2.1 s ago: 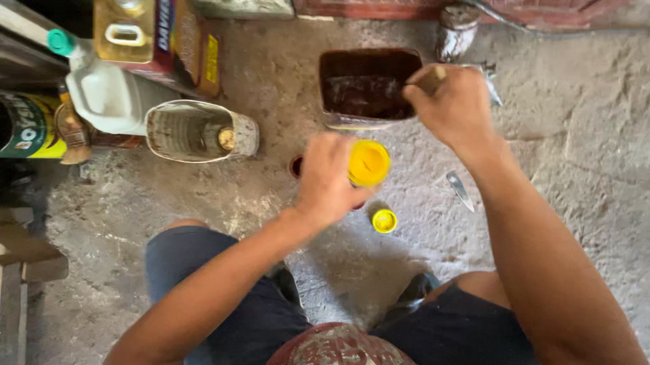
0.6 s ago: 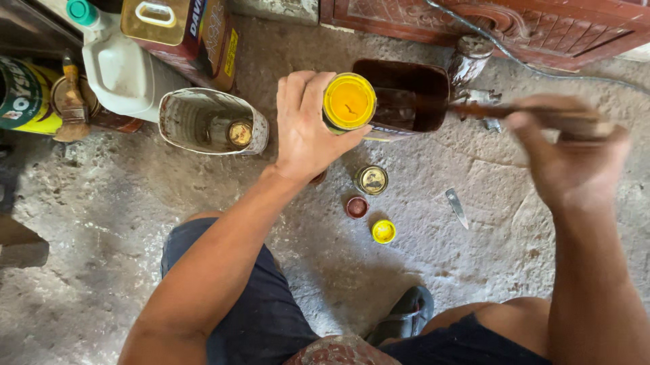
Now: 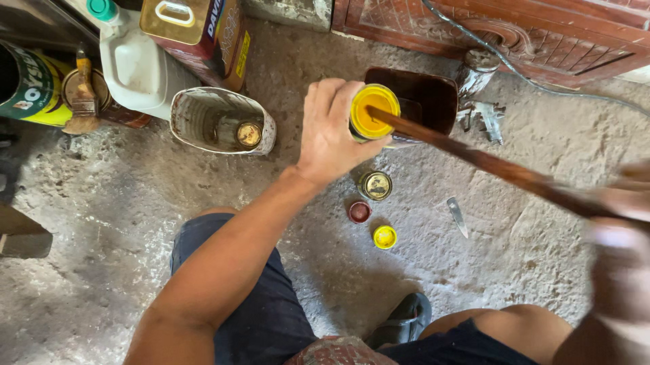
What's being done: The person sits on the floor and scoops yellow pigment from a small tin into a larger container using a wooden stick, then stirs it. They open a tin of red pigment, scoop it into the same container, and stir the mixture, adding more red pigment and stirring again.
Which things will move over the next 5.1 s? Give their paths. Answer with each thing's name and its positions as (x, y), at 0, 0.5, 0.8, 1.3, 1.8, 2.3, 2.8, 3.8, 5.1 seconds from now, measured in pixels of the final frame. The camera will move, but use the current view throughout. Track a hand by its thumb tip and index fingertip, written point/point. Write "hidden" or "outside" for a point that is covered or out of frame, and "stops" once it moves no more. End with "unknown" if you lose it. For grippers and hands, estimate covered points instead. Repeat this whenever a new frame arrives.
small tin of yellow pigment: (374, 113) (383, 118) (384, 122) (383, 123) (383, 126) (385, 125) (385, 127) (385, 126) (380, 112)
long wooden stirring stick: (503, 169) (488, 196) (497, 188) (498, 191) (506, 183) (508, 170) (500, 178) (493, 191) (508, 119)
left hand: (384, 136)/(363, 86) (387, 147)/(373, 90) (389, 147)/(376, 92) (390, 147)/(375, 92) (388, 148)/(375, 94) (389, 151)/(377, 95) (393, 148)/(377, 96) (390, 148)/(376, 94) (388, 136)/(368, 82)
right hand: (549, 210)/(566, 199) (511, 216)/(529, 200) (519, 210)/(534, 197) (518, 209)/(533, 199) (528, 210)/(537, 201) (521, 209)/(531, 199) (524, 207)/(536, 194) (494, 211)/(506, 199) (615, 137)/(599, 134)

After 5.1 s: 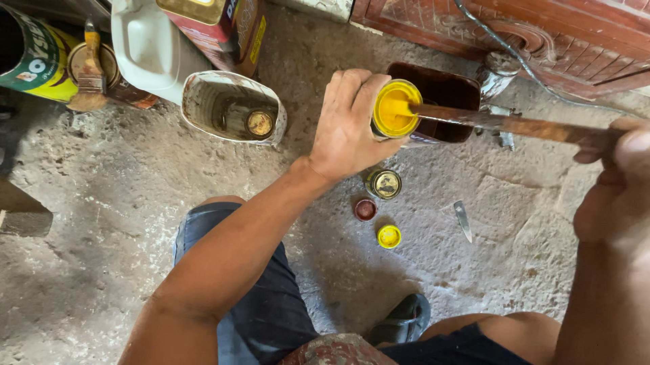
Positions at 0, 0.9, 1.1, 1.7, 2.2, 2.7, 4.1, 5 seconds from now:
small tin of yellow pigment: (396, 109) (402, 110) (400, 108) (395, 99) (372, 88) (350, 94) (361, 103) (362, 104)
long wooden stirring stick: (523, 126) (523, 120) (521, 130) (516, 114) (543, 108) (478, 117) (476, 122) (471, 118)
left hand: (402, 135)/(387, 77) (403, 137)/(395, 75) (404, 137)/(391, 76) (405, 125)/(385, 70) (384, 115)/(357, 58) (361, 120)/(337, 64) (371, 130)/(350, 72) (371, 130)/(351, 74)
right hand: (631, 151)/(615, 147) (624, 161)/(602, 159) (613, 150)/(593, 150) (635, 136)/(615, 143) outside (481, 116)/(485, 107) (472, 121)/(477, 115) (477, 118)/(481, 109)

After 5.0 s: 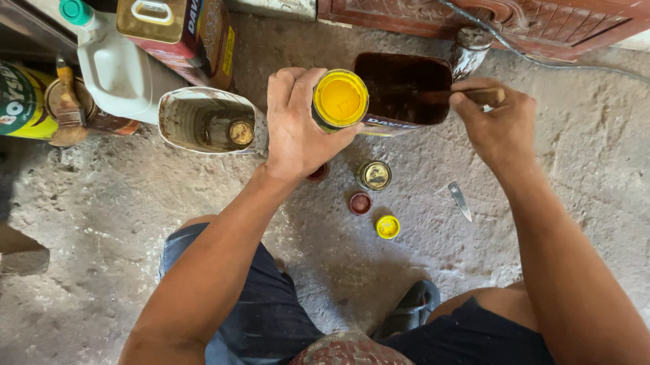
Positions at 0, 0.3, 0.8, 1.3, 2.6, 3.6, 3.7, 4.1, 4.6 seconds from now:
small tin of yellow pigment: (339, 99) (340, 101) (342, 102) (343, 101) (343, 98) (354, 92) (355, 92) (367, 102) (359, 96)
long wooden stirring stick: (452, 97) (450, 95) (451, 94) (453, 91) (455, 93) (515, 91) (526, 77) (496, 129) (487, 94)
left hand: (353, 124)/(323, 72) (354, 122)/(325, 73) (356, 122)/(330, 75) (357, 123)/(331, 75) (356, 118)/(331, 72) (365, 117)/(338, 66) (369, 115)/(342, 66) (378, 126)/(355, 74) (374, 116)/(349, 65)
right hand: (458, 96)/(461, 86) (458, 96)/(460, 85) (459, 95)/(461, 84) (460, 93)/(464, 83) (463, 92)/(465, 84) (581, 103)/(585, 97) (604, 110)/(605, 104) (563, 167)/(567, 155) (586, 91)/(567, 98)

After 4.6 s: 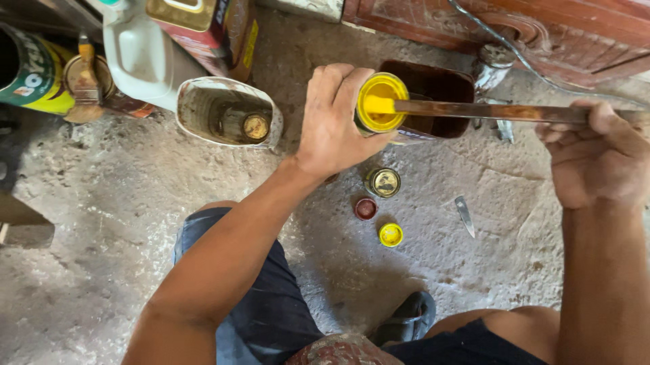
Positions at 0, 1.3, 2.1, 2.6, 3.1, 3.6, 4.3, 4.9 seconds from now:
small tin of yellow pigment: (382, 103) (357, 88) (422, 218) (425, 208) stops
long wooden stirring stick: (503, 113) (495, 110) (452, 112) (446, 116) (442, 118) (458, 122) (451, 132) (467, 122)
cut-open rectangular Davies can with dark brown interior: (429, 100) (429, 100) (429, 100) (429, 100) (416, 104) (408, 125) (416, 121) (416, 118)
left hand: (390, 124)/(371, 71) (369, 114)/(340, 61) (403, 234)/(414, 206) (402, 187)/(385, 181) (382, 118)/(376, 138) (376, 142)/(374, 156) (385, 139)/(381, 154) (390, 137)/(387, 152)
right hand: (602, 120)/(582, 125) (546, 107)/(552, 102) (458, 109)/(467, 102) (438, 116)/(444, 111) (438, 117)/(444, 108) (458, 127)/(465, 117) (454, 126)/(455, 117) (459, 122)/(461, 115)

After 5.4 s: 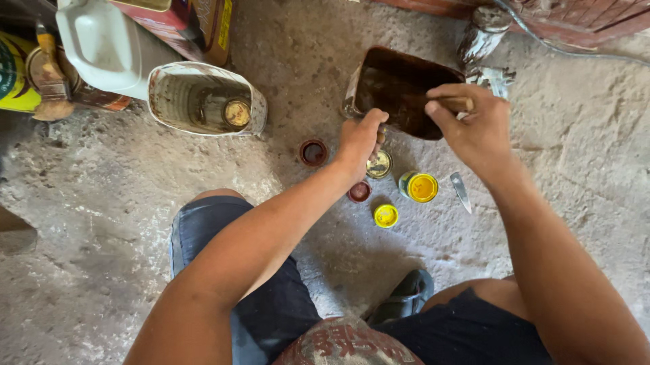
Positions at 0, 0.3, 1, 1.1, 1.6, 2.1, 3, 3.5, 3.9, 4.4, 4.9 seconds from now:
long wooden stirring stick: (437, 103) (440, 98) (452, 101) (470, 88) (459, 97) (450, 94) (443, 97) (454, 85) (439, 93) (461, 88) (448, 96)
right hand: (436, 102)/(440, 91) (445, 98)/(447, 87) (458, 97)/(461, 88) (463, 90)/(467, 79) (461, 91)/(464, 85) (454, 96)/(456, 85) (443, 97)/(446, 86) (449, 88)/(451, 80) (444, 92)/(448, 81) (454, 88)/(456, 81) (453, 93)/(457, 86)

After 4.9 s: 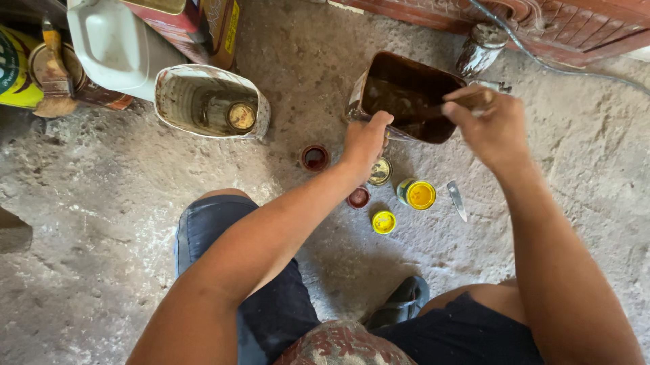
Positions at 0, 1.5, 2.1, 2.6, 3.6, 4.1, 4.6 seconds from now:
long wooden stirring stick: (447, 107) (508, 90) (500, 97) (425, 88) (416, 85) hidden hidden
cut-open rectangular Davies can with dark brown interior: (409, 97) (364, 84) (365, 90) (373, 92) (374, 88) (357, 111) (357, 111)
left hand: (389, 115)/(382, 138) (333, 118)/(334, 130) (336, 119)/(337, 130) (354, 113)/(354, 125) (357, 100)/(352, 130) (364, 237)/(373, 216) (371, 202)/(375, 185)
right hand: (452, 104)/(455, 98) (607, 161)/(601, 149) (570, 146)/(570, 135) (417, 90)/(425, 84) (420, 89)/(422, 77) unknown

